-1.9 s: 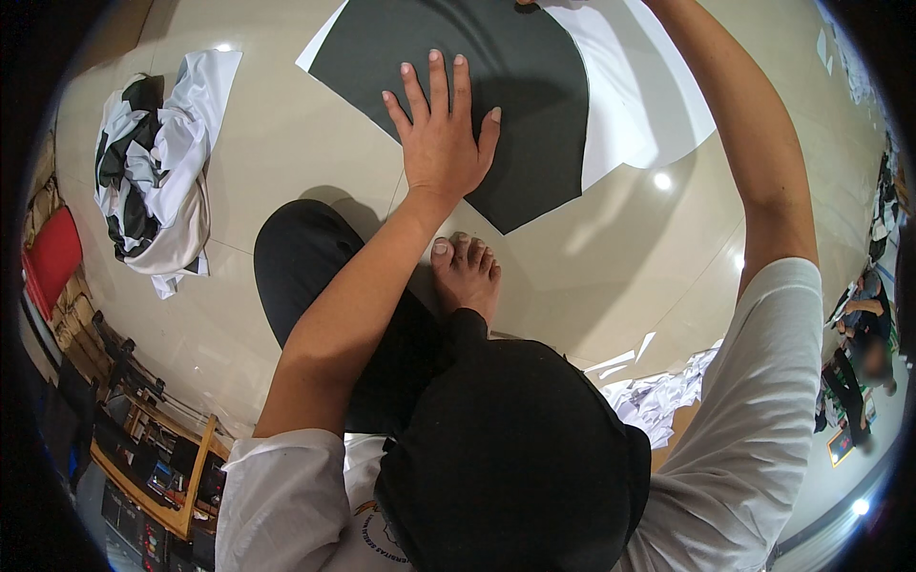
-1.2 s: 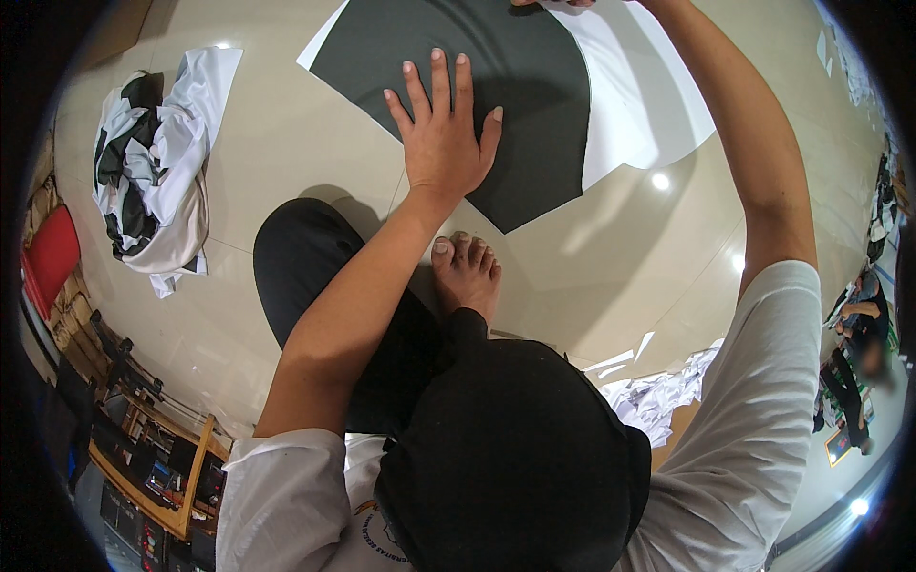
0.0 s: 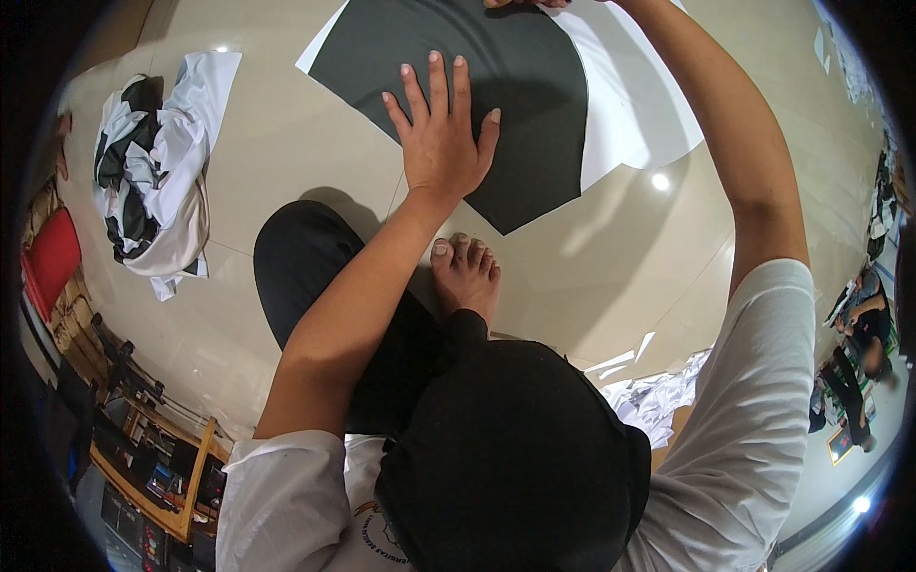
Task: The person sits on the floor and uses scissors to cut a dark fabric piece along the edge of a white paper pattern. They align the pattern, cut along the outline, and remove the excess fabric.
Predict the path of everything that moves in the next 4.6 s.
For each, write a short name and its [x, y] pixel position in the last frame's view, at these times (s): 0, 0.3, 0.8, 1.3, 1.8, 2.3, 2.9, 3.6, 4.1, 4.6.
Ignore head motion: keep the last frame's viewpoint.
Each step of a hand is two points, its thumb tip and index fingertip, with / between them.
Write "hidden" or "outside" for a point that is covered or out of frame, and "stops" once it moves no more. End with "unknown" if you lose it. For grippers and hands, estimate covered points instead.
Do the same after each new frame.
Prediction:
dark grey fabric panel: [465, 100] [465, 100] [465, 100] [465, 100] [465, 100] [465, 100] [465, 100] [465, 100] [466, 91] [570, 152]
black-handled scissors: hidden hidden hidden hidden hidden hidden hidden [707, 223] [618, 394] [643, 361]
large white fabric offcut: [633, 92] [633, 92] [633, 92] [633, 92] [633, 92] [633, 92] [633, 92] [690, 244] [612, 377] [623, 401]
small white triangular strip: [316, 43] [316, 43] [316, 43] [316, 43] [316, 43] [316, 43] [316, 43] [316, 43] [315, 42] [699, 121]
right hand: [490, 4]/[520, 5] [482, 2]/[512, 1] [486, 7]/[513, 4] [472, 4]/[504, 3] [470, 8]/[498, 5] [472, 9]/[496, 7] outside [679, 222]/[705, 233] [607, 381]/[606, 394] [620, 352]/[638, 362]

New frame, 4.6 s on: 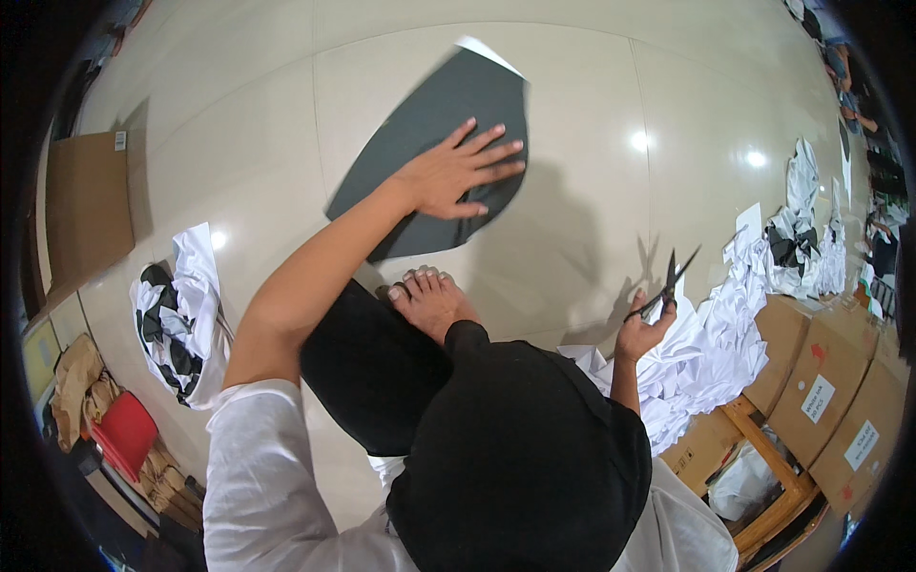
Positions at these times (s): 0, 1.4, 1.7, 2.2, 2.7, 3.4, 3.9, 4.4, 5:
dark grey fabric panel: [437, 154] [434, 169] stops
black-handled scissors: [670, 287] [575, 270] [558, 271] [553, 249] [555, 232] [558, 228] [558, 227] [557, 228] [557, 219]
small white triangular strip: [484, 51] [551, 136] stops
left hand: [489, 202]/[514, 150] [524, 200]/[518, 181] [518, 187]/[517, 180] [519, 184]/[515, 178] [525, 190]/[523, 183] stops
right hand: [641, 293]/[668, 293] [555, 295]/[560, 309] [543, 294]/[553, 315] [543, 265]/[546, 287] [545, 255]/[551, 273] [550, 254]/[557, 271] [550, 254]/[557, 270] [551, 259]/[557, 272] [549, 247]/[556, 263]

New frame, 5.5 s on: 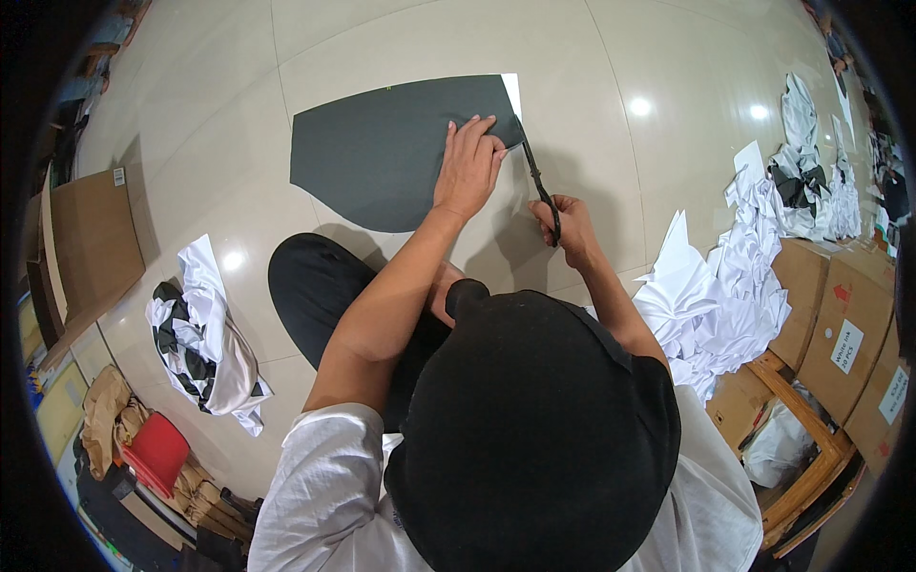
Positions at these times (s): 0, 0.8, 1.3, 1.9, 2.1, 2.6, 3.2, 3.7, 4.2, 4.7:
black-handled scissors: [535, 173] [531, 164] [531, 164] [526, 150] [526, 151] [526, 146] [525, 143] [524, 135] stops
right hand: [533, 205]/[544, 219] [527, 194]/[538, 210] [528, 196]/[537, 209] [522, 180]/[534, 197] [522, 182]/[533, 197] [520, 173]/[532, 189] [519, 173]/[532, 187] [517, 163]/[529, 178] [517, 160]/[529, 175] [517, 158]/[530, 169]

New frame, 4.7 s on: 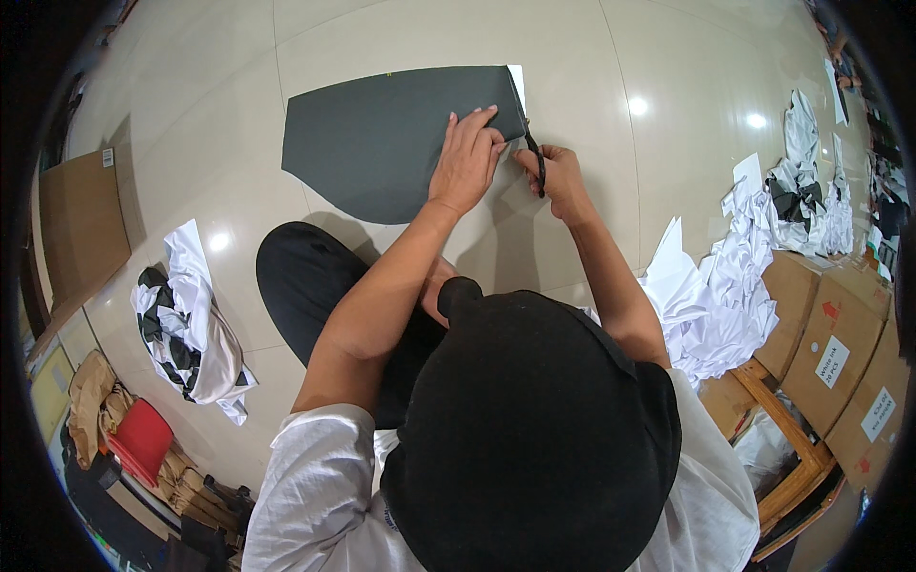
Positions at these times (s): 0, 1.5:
dark grey fabric panel: [395, 142] [416, 139]
black-handled scissors: [525, 124] [654, 291]
small white triangular strip: [518, 82] [679, 263]
left hand: [501, 144]/[496, 138] [385, 124]/[336, 122]
right hand: [517, 154]/[529, 166] [637, 298]/[639, 308]

